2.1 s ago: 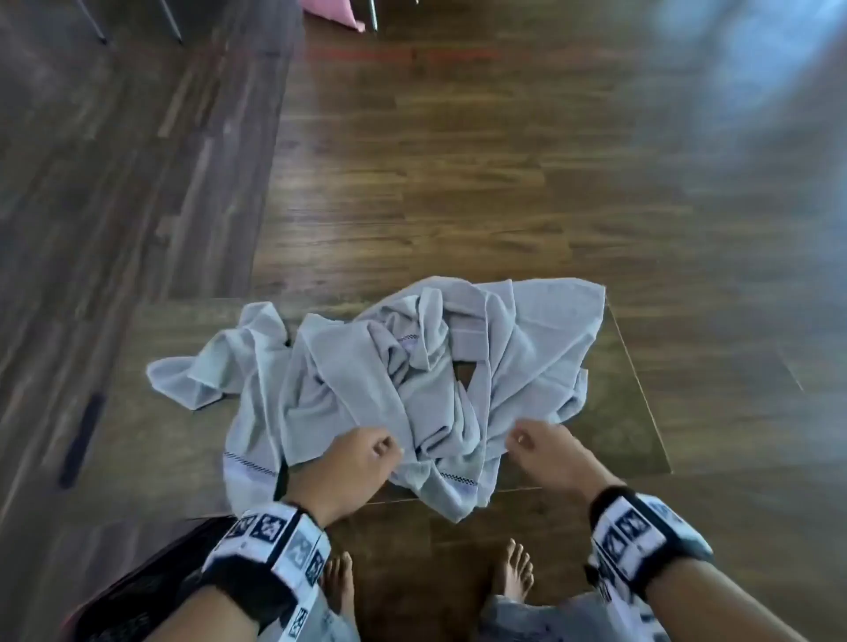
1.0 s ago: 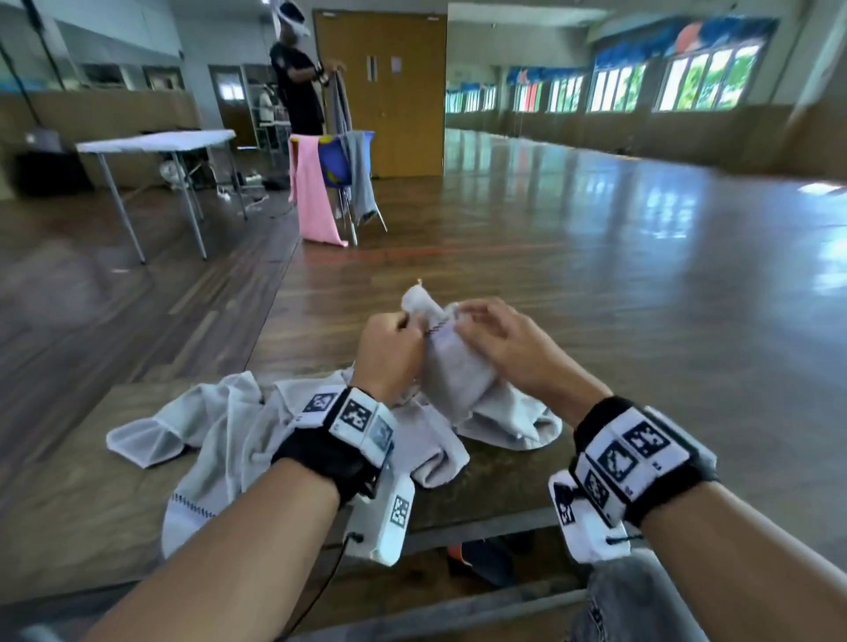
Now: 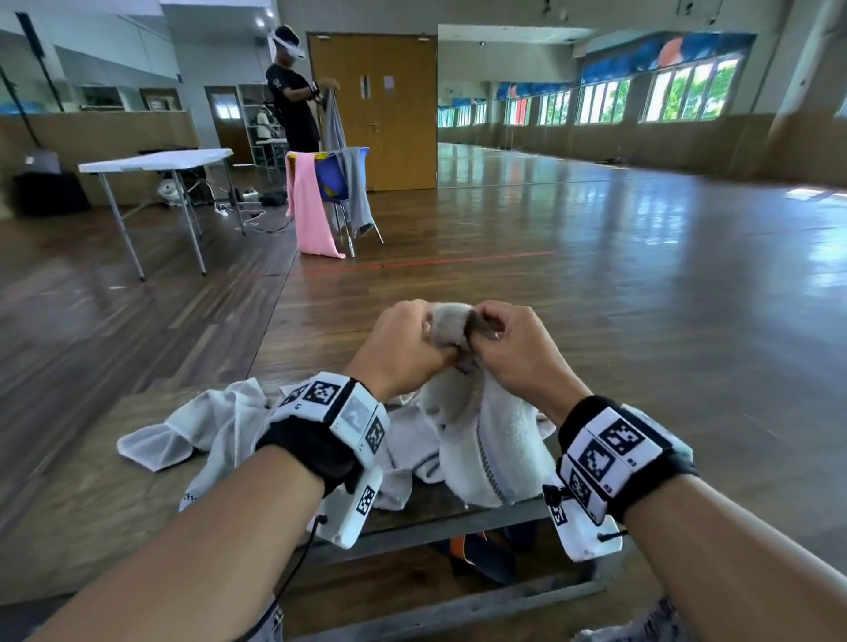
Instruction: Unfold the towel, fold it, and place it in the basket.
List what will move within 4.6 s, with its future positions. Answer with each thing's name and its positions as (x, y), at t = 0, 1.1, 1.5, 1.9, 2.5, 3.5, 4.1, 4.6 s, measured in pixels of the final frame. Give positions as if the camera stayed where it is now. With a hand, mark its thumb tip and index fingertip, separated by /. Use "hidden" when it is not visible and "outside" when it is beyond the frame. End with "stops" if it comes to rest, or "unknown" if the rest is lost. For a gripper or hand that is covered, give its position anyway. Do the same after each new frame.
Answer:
light grey towel with checkered stripe: (479, 417) (468, 419) (476, 422) (478, 443) (469, 399) (371, 252) (364, 327) (370, 342)
left hand: (459, 352)/(458, 332) (439, 394)/(422, 416) (436, 406)/(408, 421) (443, 422)/(439, 432) (464, 327)/(470, 335) (338, 219)/(339, 223) (308, 311)/(307, 319) (303, 336)/(315, 334)
right hand: (468, 334)/(465, 340) (478, 368)/(471, 359) (540, 393)/(542, 407) (508, 430)/(508, 436) (493, 369)/(484, 379) (403, 220)/(399, 217) (421, 297)/(409, 291) (449, 335)/(436, 334)

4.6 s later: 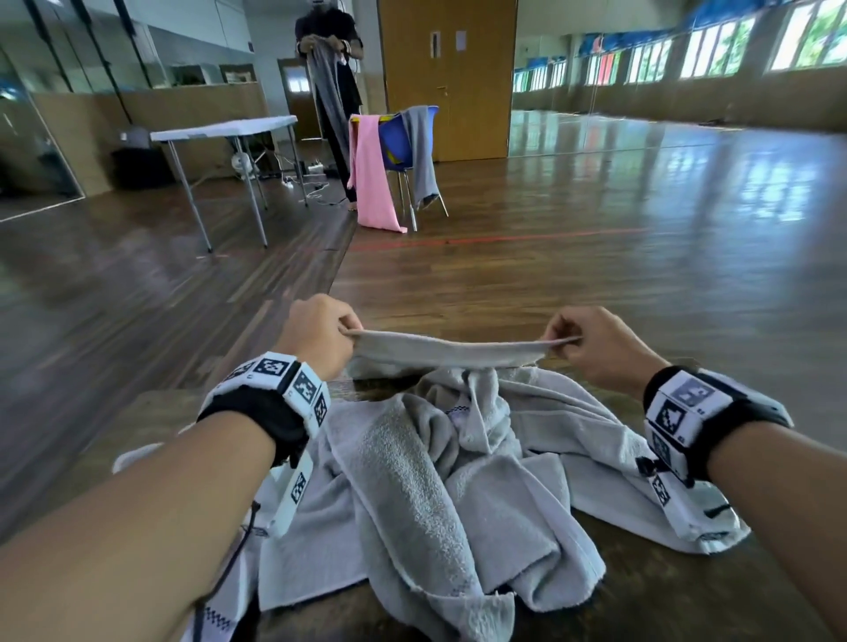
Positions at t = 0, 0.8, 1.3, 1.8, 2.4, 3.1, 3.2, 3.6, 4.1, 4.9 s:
light grey towel with checkered stripe: (443, 353) (542, 532) (513, 492) (481, 476) (493, 472) (544, 489) (544, 489) (558, 480) (578, 484) (580, 485)
left hand: (346, 342)/(364, 339) (336, 512)/(327, 528) (384, 403)/(362, 421) (393, 379)/(382, 395) (459, 401)/(457, 352) (557, 436)/(553, 442) (555, 438)/(545, 452) (561, 406)/(527, 427) (579, 391)/(581, 395) (574, 381)/(581, 382)
right hand: (568, 350)/(550, 349) (829, 462)/(758, 463) (613, 389)/(634, 413) (539, 372)/(544, 384) (538, 415)/(540, 424) (556, 385)/(551, 401) (549, 398)/(547, 410) (600, 376)/(595, 371) (596, 395)/(585, 391) (585, 401)/(583, 398)

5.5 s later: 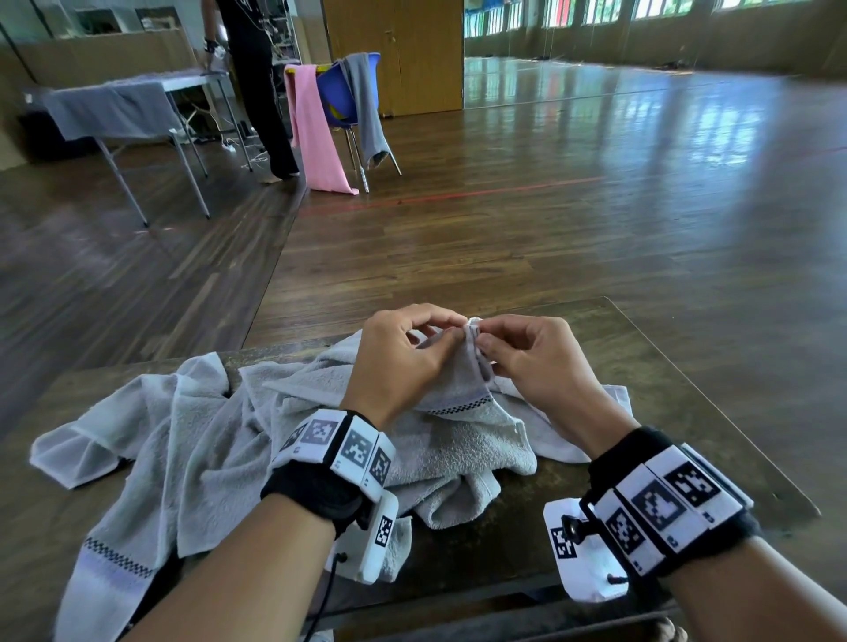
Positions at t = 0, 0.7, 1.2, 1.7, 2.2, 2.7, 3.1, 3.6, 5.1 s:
light grey towel with checkered stripe: (461, 421) (461, 422) (464, 418) (455, 401) (432, 416) (425, 419) (415, 400) (389, 191) (420, 433)
left hand: (461, 330)/(468, 324) (460, 327)/(467, 327) (471, 343)/(465, 352) (397, 363)/(389, 363) (323, 386)/(321, 397) (314, 392)/(322, 372) (285, 337)/(296, 330) (165, 108)/(174, 95) (306, 393)/(309, 384)
right hand: (477, 338)/(464, 333) (472, 331)/(466, 334) (475, 331)/(474, 331) (569, 297)/(566, 294) (569, 335)/(567, 337) (562, 337)/(564, 338) (568, 301)/(569, 306) (611, 94)/(611, 98) (520, 375)/(525, 389)

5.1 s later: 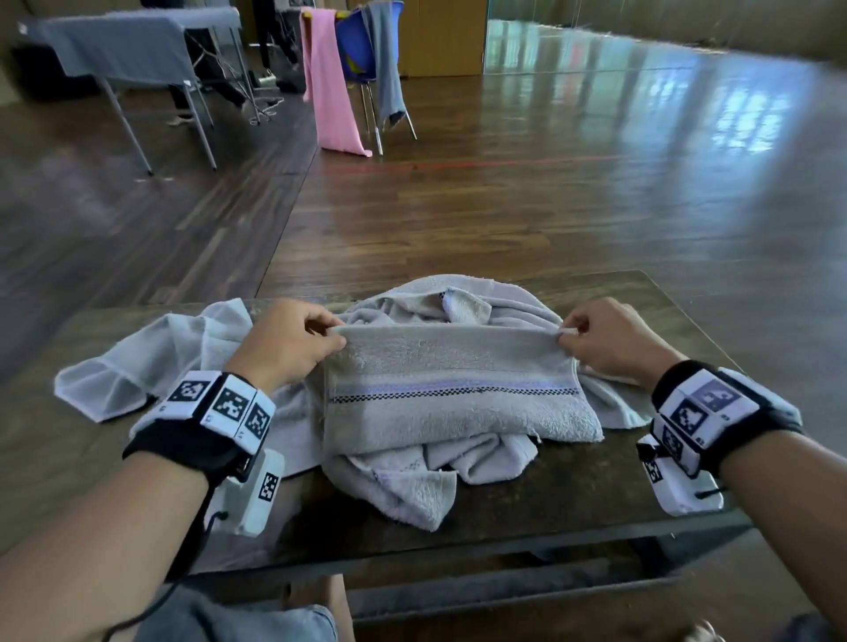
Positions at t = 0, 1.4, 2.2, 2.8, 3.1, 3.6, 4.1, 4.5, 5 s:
light grey towel with checkered stripe: (457, 388) (518, 421) (510, 412) (510, 418) (510, 419) (511, 420) (500, 418) (514, 418) (515, 418)
left hand: (344, 340)/(347, 331) (382, 434)/(356, 457) (504, 405)/(503, 372) (495, 414)/(470, 362) (477, 420)/(444, 365) (465, 424)/(429, 366) (439, 419)/(410, 382) (398, 411)/(375, 409) (414, 406)/(382, 412)
right hand: (560, 337)/(564, 352) (673, 461)/(693, 490) (517, 415)/(506, 373) (525, 418)/(538, 369) (535, 419)/(559, 366) (551, 419)/(589, 366) (538, 413)/(586, 355) (470, 444)/(480, 385) (471, 442)/(480, 385)

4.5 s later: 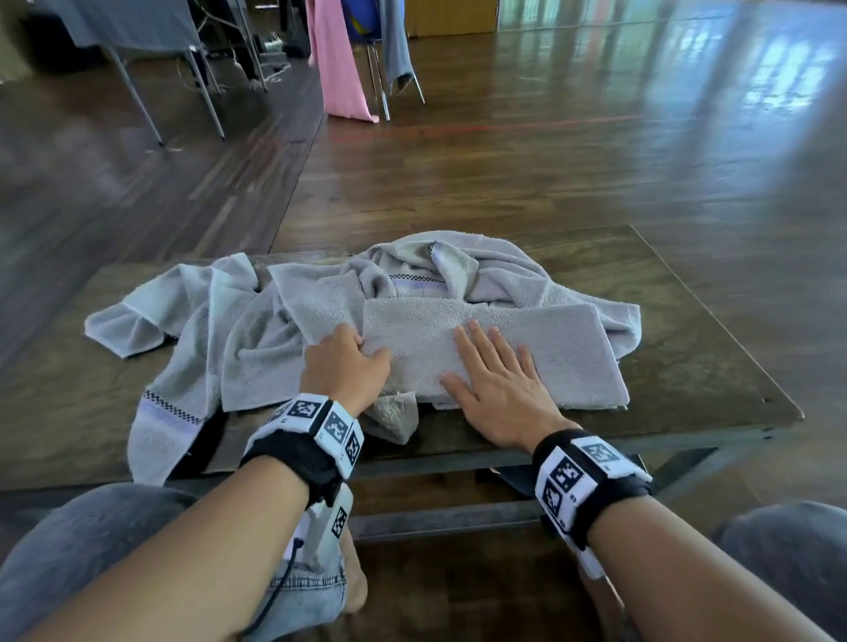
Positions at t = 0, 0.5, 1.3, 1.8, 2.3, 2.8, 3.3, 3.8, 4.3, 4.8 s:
light grey towel with checkered stripe: (487, 353) (488, 353) (545, 351) (552, 348) (552, 347) (540, 346) (544, 347) (547, 350) (553, 345) (551, 344)
left hand: (383, 347)/(363, 346) (396, 341)/(368, 347) (568, 381)/(560, 345) (592, 403)/(569, 349) (563, 399)/(554, 348) (564, 393)/(534, 365) (567, 348)/(551, 337) (614, 394)/(592, 371) (628, 374)/(619, 371) (629, 387)/(627, 376)
right hand: (445, 375)/(459, 326) (446, 373)/(459, 326) (595, 364)/(582, 341) (607, 377)/(626, 315) (601, 358)/(633, 312) (593, 362)/(611, 316) (590, 341)/(601, 300) (611, 364)/(613, 354) (636, 360)/(612, 366) (622, 357)/(625, 378)

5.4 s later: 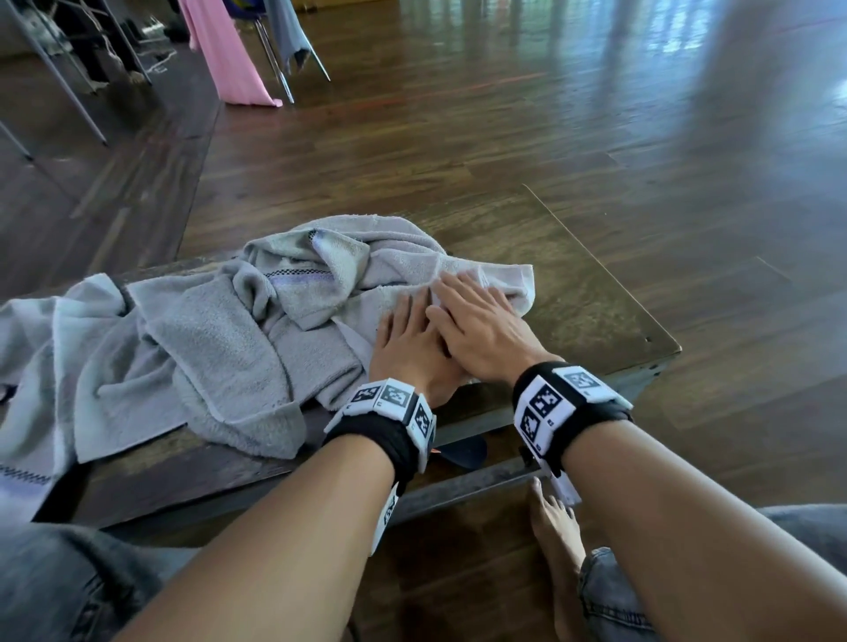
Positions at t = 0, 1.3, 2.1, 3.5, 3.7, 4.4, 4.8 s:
light grey towel with checkered stripe: (437, 334) (433, 330) (302, 215) outside outside outside outside
left hand: (477, 351)/(442, 287) (405, 320)/(362, 299) (264, 201)/(266, 190) outside outside outside outside
right hand: (435, 307)/(432, 277) (462, 313)/(489, 277) (339, 174)/(356, 233) outside outside outside outside

